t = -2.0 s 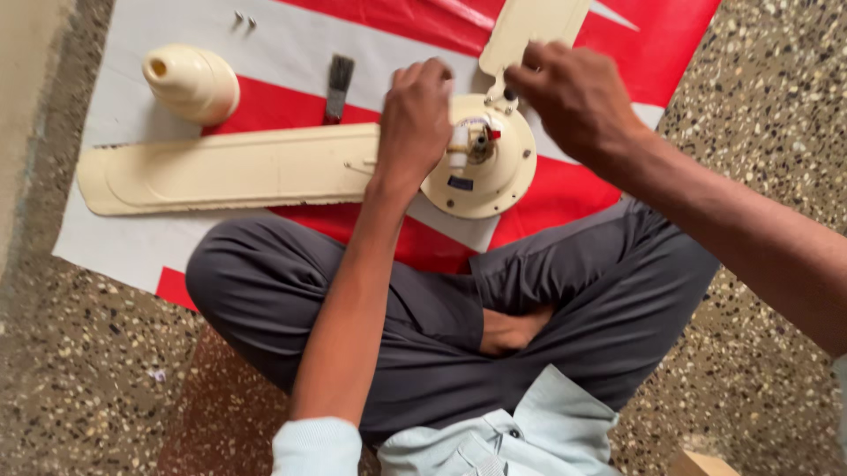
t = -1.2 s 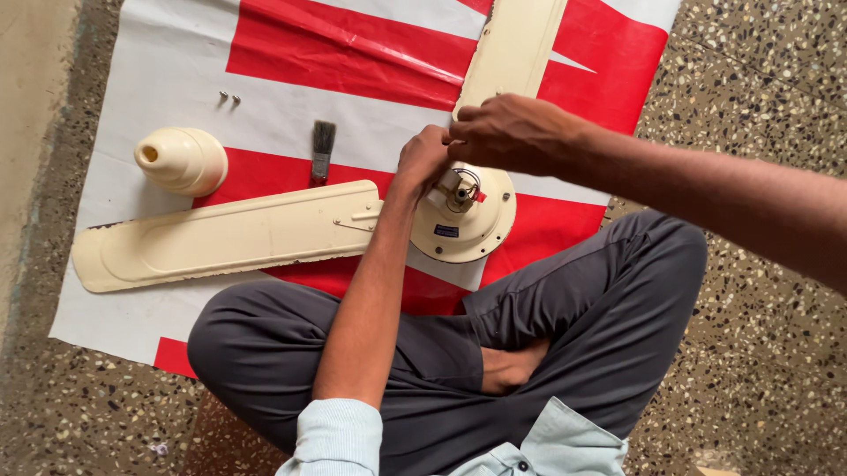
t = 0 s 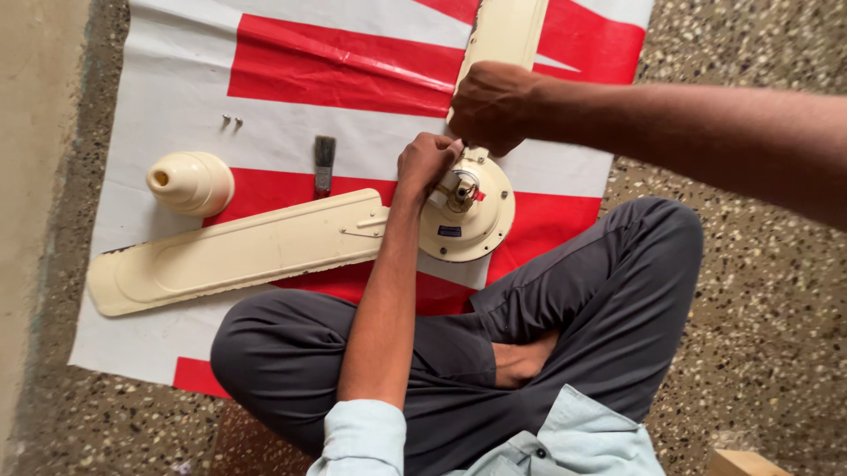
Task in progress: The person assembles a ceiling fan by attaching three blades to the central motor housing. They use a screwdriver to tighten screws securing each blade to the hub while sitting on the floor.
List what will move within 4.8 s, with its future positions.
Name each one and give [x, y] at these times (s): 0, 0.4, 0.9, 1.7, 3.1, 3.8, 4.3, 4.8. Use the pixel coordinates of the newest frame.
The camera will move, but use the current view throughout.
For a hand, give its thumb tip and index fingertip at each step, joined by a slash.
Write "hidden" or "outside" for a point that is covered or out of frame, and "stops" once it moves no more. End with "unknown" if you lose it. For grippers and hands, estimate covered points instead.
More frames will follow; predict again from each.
black-handled screwdriver: hidden hidden [472, 145] [482, 154] [481, 160] [480, 163] [484, 163] [489, 164]
left hand: [458, 143]/[458, 152] [455, 152]/[451, 163] [468, 146]/[459, 156] [474, 157]/[450, 168] [471, 161]/[457, 166] stops
right hand: [492, 132]/[490, 123] [492, 140]/[475, 138] [497, 137]/[506, 129] [507, 140]/[522, 143] [512, 136]/[527, 143] [511, 150]/[510, 153] [501, 149]/[508, 155] [505, 142]/[512, 150]

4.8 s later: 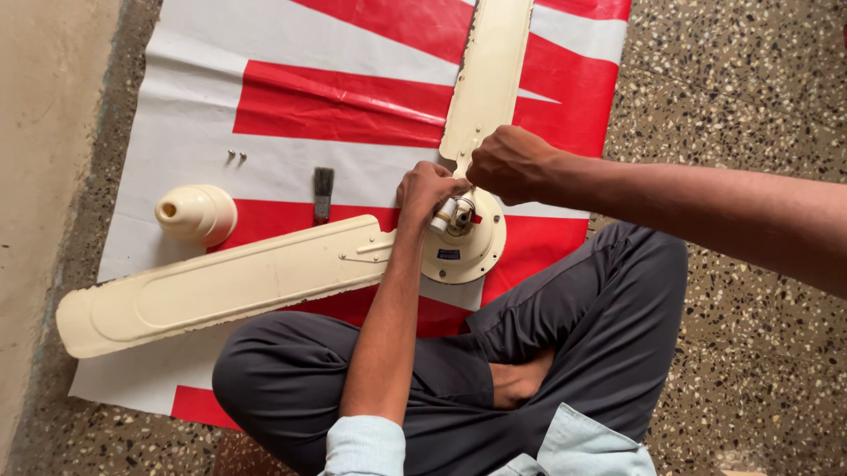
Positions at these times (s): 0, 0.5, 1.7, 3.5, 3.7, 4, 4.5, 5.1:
single cream fan blade: hidden hidden outside hidden hidden hidden hidden [498, 132]
black-handled screwdriver: [482, 189] [485, 190] [535, 175] [524, 197] stops
left hand: [468, 187]/[454, 191] [477, 187]/[454, 180] [438, 193]/[429, 186] [440, 184]/[447, 179] [438, 180]/[445, 177] [418, 173]/[437, 173] [407, 182]/[423, 177] [367, 197]/[385, 183]
right hand: [502, 169]/[509, 176] [502, 177]/[517, 182] [525, 193]/[551, 180] outside outside unknown

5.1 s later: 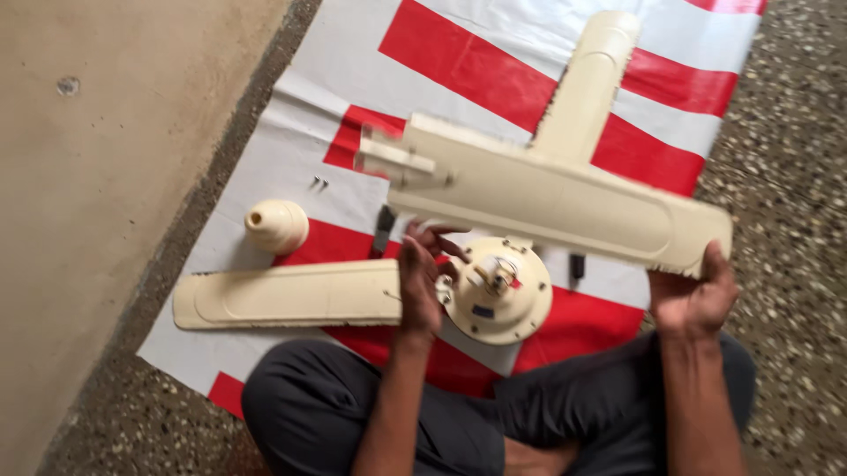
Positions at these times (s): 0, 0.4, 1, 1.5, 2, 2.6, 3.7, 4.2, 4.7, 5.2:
cream ceiling fan motor with two blades: [498, 290] [498, 290] [498, 290] [503, 301] [493, 298] [499, 298] [499, 258] [515, 180] [519, 129] [544, 122]
single cream fan blade: [549, 198] [593, 306] [703, 309] [765, 278] [771, 278] [755, 260] [799, 264] [804, 259] [805, 242] [811, 229]
left hand: [408, 237]/[431, 225] [417, 276]/[434, 270] [460, 307]/[474, 301] [495, 322]/[522, 297] [517, 304]/[488, 304] [522, 286]/[500, 297] [529, 220]/[503, 245] [546, 126]/[516, 154] [550, 68]/[529, 101] [574, 65]/[553, 93]
right hand: [721, 236]/[696, 209] [651, 305]/[620, 288] [661, 284]/[644, 274] [700, 246]/[692, 245] [696, 248]/[694, 255] [695, 239]/[691, 244] [738, 235]/[728, 237] [742, 239]/[733, 236] [742, 232]/[733, 235] [748, 229]/[738, 232]

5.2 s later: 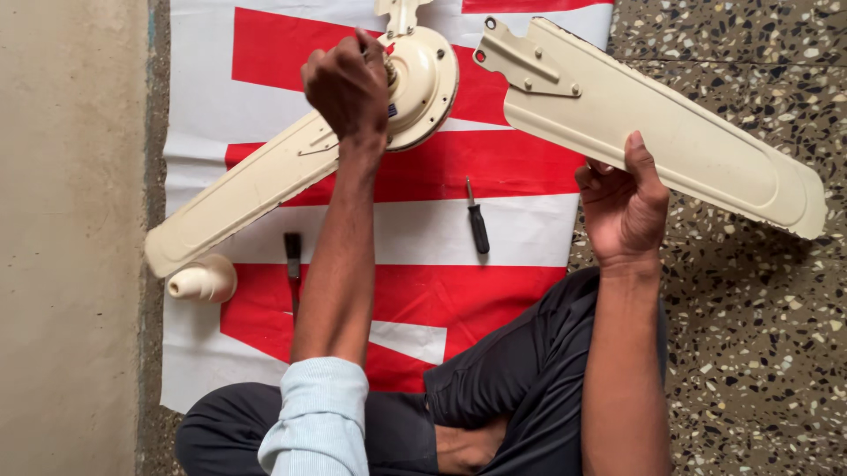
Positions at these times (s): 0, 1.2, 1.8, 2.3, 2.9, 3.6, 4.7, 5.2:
cream ceiling fan motor with two blades: [406, 87] [426, 58] stops
single cream fan blade: [658, 132] [661, 132] [598, 137] [466, 251] [329, 290] [228, 434] [245, 407] [258, 410]
left hand: [361, 29]/[363, 70] [415, 122]/[394, 136] [242, 315]/[234, 320] [281, 321]/[274, 317] [212, 349]/[197, 339] outside [194, 450]/[174, 442] [146, 445]/[148, 416]
right hand: [638, 134]/[627, 143] [623, 133]/[611, 137] [568, 193]/[566, 194] [387, 341]/[393, 325] [344, 377]/[339, 353] [328, 377]/[329, 357] unknown

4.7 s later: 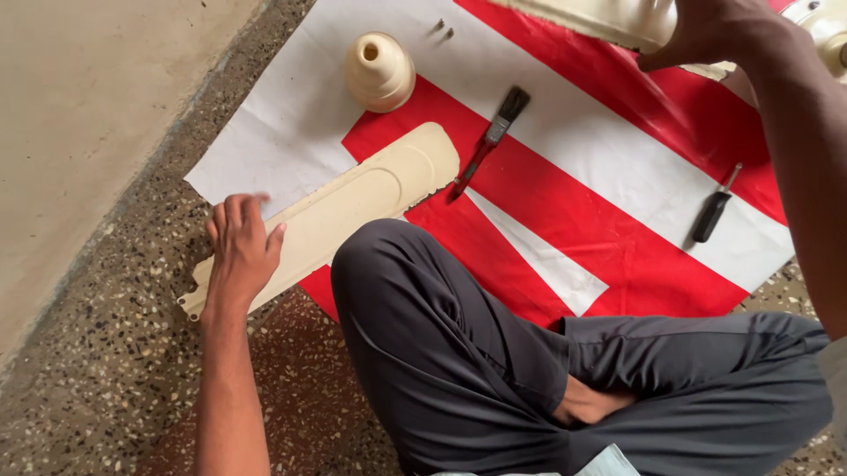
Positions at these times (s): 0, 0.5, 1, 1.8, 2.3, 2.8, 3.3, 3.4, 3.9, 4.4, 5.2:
single cream fan blade: [331, 218] [345, 232] [345, 232] [345, 232] [345, 232] [345, 232] [345, 232] [352, 222] [352, 215] [348, 207] [385, 222]
pair of small metal screws: [443, 29] [443, 29] [443, 29] [467, 34] [634, 212] [658, 272] stops
left hand: [284, 228]/[265, 201] [461, 225]/[457, 191] [568, 276]/[573, 272] [571, 263]/[564, 248] [550, 254]/[557, 233] [573, 228]/[559, 222] [442, 238]/[426, 170] [445, 224]/[426, 163] [443, 225]/[438, 144] [433, 186]/[436, 128] [395, 226]/[372, 166]

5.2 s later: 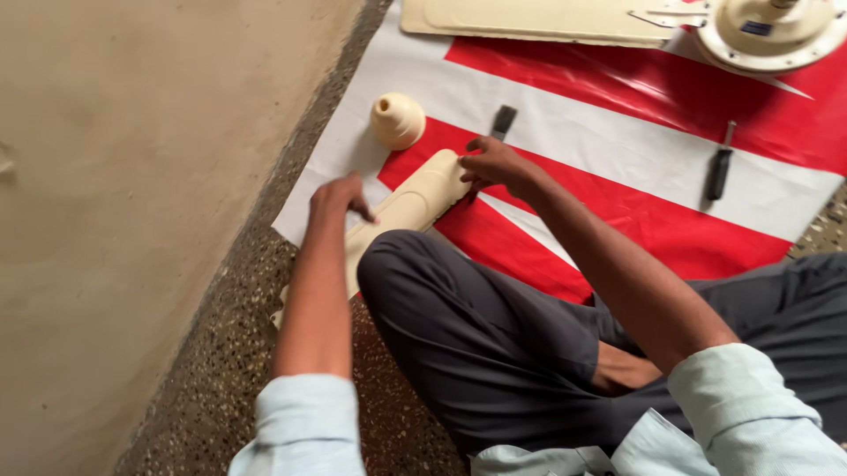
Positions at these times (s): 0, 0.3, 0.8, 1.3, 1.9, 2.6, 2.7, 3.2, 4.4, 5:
cream ceiling fan motor with two blades: [768, 21] [768, 21] [768, 21] [768, 21] [768, 21] [768, 21] [768, 21] [741, 8] [784, 30] [705, 82]
single cream fan blade: [379, 225] [366, 229] [386, 195] [688, 160] outside outside outside outside outside outside
left hand: [381, 223]/[363, 186] [361, 258]/[340, 213] [274, 259]/[240, 241] [519, 129]/[503, 93] [817, 70]/[812, 61] [792, 37]/[788, 46] [759, 29]/[741, 41] [625, 50]/outside [669, 101]/[676, 44] [627, 159]/[614, 110]
right hand: [461, 160]/[471, 149] [432, 162]/[449, 166] [499, 106]/[481, 112] outside outside outside outside outside outside [846, 201]/outside

